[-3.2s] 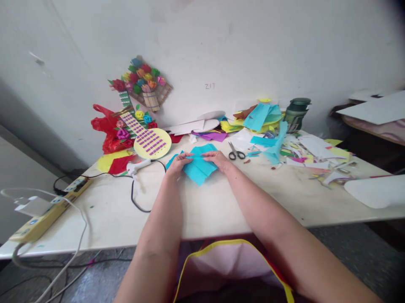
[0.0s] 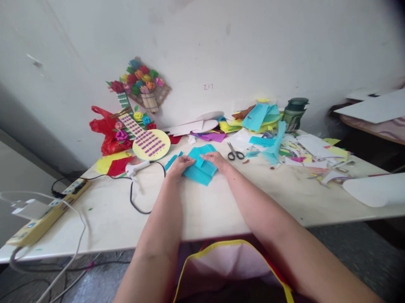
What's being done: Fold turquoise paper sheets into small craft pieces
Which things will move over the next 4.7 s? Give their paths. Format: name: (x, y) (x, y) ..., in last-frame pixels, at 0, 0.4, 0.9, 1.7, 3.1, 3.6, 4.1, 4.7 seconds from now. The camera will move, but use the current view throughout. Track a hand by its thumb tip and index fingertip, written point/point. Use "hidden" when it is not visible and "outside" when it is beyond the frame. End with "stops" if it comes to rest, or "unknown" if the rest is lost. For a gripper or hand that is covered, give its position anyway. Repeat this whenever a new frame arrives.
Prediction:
turquoise paper sheet: (200, 171) (200, 171) (200, 172) (200, 174) (199, 162) (199, 166) stops

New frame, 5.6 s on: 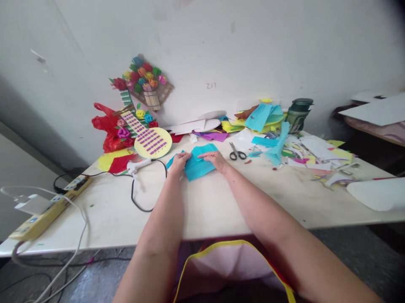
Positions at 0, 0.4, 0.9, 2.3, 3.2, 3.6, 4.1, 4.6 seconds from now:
right hand: (204, 159)/(198, 159) (204, 158)/(199, 161) (203, 158)/(199, 161) (199, 159)/(202, 162) stops

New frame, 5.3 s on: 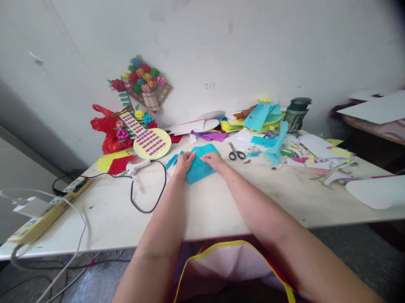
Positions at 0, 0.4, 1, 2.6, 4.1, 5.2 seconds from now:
left hand: (197, 152)/(190, 161) (187, 147)/(185, 157) (189, 148)/(188, 156) (195, 153)/(191, 161) (202, 156)/(197, 162) (200, 155)/(194, 163)

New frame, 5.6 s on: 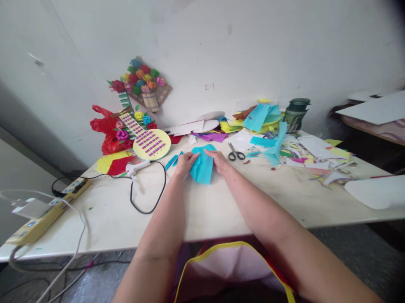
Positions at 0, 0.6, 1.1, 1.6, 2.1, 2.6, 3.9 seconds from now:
right hand: (203, 151)/(207, 155) (199, 160)/(200, 156) (197, 162)/(199, 157) (197, 161)/(200, 157) (197, 163)/(199, 158) (197, 164)/(200, 160) (198, 159)/(201, 160)

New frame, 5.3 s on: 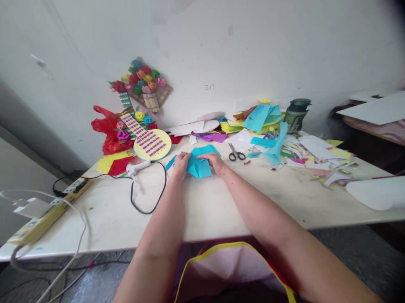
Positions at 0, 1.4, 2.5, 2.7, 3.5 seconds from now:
left hand: (191, 154)/(189, 160) (196, 154)/(192, 159) (199, 156)/(193, 162) (198, 155)/(193, 161) (200, 159)/(195, 161)
right hand: (203, 156)/(197, 159) (199, 158)/(204, 162) (199, 156)/(205, 161) (199, 156)/(205, 161) (198, 162)/(206, 165)

